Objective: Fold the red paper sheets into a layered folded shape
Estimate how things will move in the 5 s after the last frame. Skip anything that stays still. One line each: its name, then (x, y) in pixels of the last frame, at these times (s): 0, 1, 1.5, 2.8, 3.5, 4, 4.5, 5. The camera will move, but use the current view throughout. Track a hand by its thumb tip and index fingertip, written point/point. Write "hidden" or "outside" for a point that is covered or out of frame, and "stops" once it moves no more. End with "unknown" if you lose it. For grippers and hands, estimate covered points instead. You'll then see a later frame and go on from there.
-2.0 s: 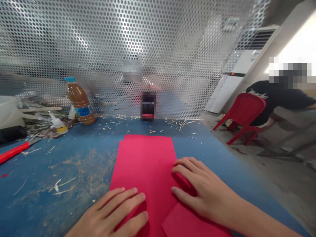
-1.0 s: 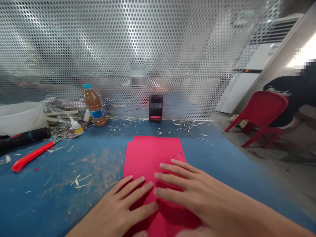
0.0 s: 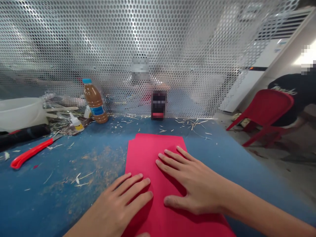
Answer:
left hand: (147, 227)/(155, 194) (145, 230)/(152, 196) (142, 228)/(153, 196) (143, 229)/(151, 187) (143, 227)/(154, 189) (143, 225)/(154, 189) (143, 221)/(155, 189) (159, 214)/(155, 193)

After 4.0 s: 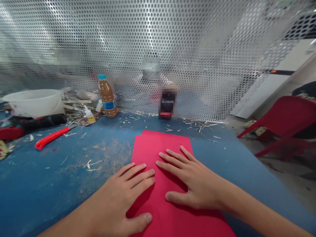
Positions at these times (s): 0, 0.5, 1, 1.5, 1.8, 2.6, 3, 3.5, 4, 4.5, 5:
left hand: (146, 213)/(157, 182) (146, 209)/(159, 183) (161, 205)/(159, 187) (172, 180)/(176, 168) (181, 184)/(179, 173) (180, 185)/(177, 173) (180, 184)/(176, 171) (178, 185)/(186, 168) (178, 185)/(186, 169) (178, 185)/(186, 169) (177, 182)/(186, 168)
right hand: (167, 201)/(157, 163) (167, 199)/(157, 162) (187, 180)/(177, 156) (195, 182)/(184, 155) (206, 179)/(194, 168) (187, 141)/(184, 142) (187, 149)/(186, 152) (205, 164)/(202, 169) (203, 168)/(211, 173) (213, 188)/(214, 193) (209, 190)/(220, 197)

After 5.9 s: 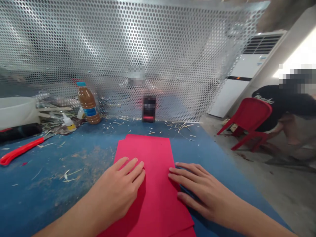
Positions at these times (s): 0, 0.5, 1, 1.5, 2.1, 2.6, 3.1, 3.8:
red paper sheet: (147, 187) (135, 186) (132, 184) (132, 184) (131, 182) (130, 183) (131, 183) (129, 189)
left hand: (140, 187)/(148, 174) (161, 214)/(169, 196) (158, 207)/(164, 199) (159, 208)/(165, 199) (158, 208)/(165, 196) (157, 206)/(166, 198) (155, 205)/(166, 197) (146, 161)/(149, 157)
right hand: (180, 193)/(168, 178) (161, 173)/(160, 178) (160, 168)/(162, 178) (154, 154)/(155, 158) (156, 166)/(155, 169) (158, 162)/(159, 169) (152, 150)/(153, 153) (158, 157)/(153, 158)

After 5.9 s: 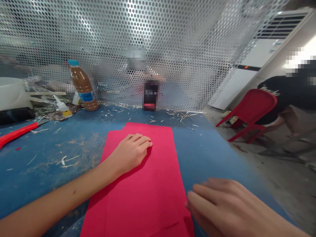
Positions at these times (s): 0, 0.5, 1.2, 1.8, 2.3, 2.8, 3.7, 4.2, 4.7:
red paper sheet: (131, 178) (130, 168) (129, 164) (129, 168) (132, 175) (132, 176) (133, 173) (143, 169) (139, 160)
left hand: (146, 148)/(151, 146) (146, 150)/(151, 149) (144, 148)/(146, 152) (143, 149)/(145, 152) (144, 151)/(147, 152) (143, 150)/(146, 150) (131, 153)/(131, 155) (132, 144)/(137, 143) (117, 115)/(128, 118)
right hand: (190, 209)/(198, 223) (175, 172)/(171, 180) (156, 142)/(156, 144) (158, 145)/(159, 149) (178, 194)/(178, 203) (183, 196)/(197, 213) (165, 149)/(167, 166) unknown

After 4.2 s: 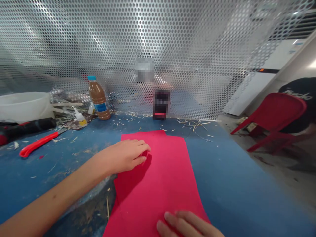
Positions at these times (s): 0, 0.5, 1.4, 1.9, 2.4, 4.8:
red paper sheet: (157, 184) (155, 177) (179, 166) (162, 175) (156, 177) (150, 178)
left hand: (145, 156)/(149, 155) (133, 129)/(143, 131) (141, 199)/(158, 195) (121, 160)/(129, 158) (146, 145)/(141, 144) (117, 151)/(116, 150)

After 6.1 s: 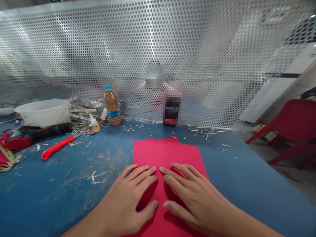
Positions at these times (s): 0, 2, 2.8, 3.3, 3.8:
red paper sheet: (165, 191) (170, 202) (155, 196) (151, 199) (149, 200)
left hand: (156, 199)/(161, 179) (156, 206)/(166, 193) (167, 217)/(176, 214) unknown
right hand: (163, 204)/(160, 177) (194, 220)/(182, 190) (181, 198)/(185, 209) (181, 197)/(184, 207) (176, 171)/(177, 177)

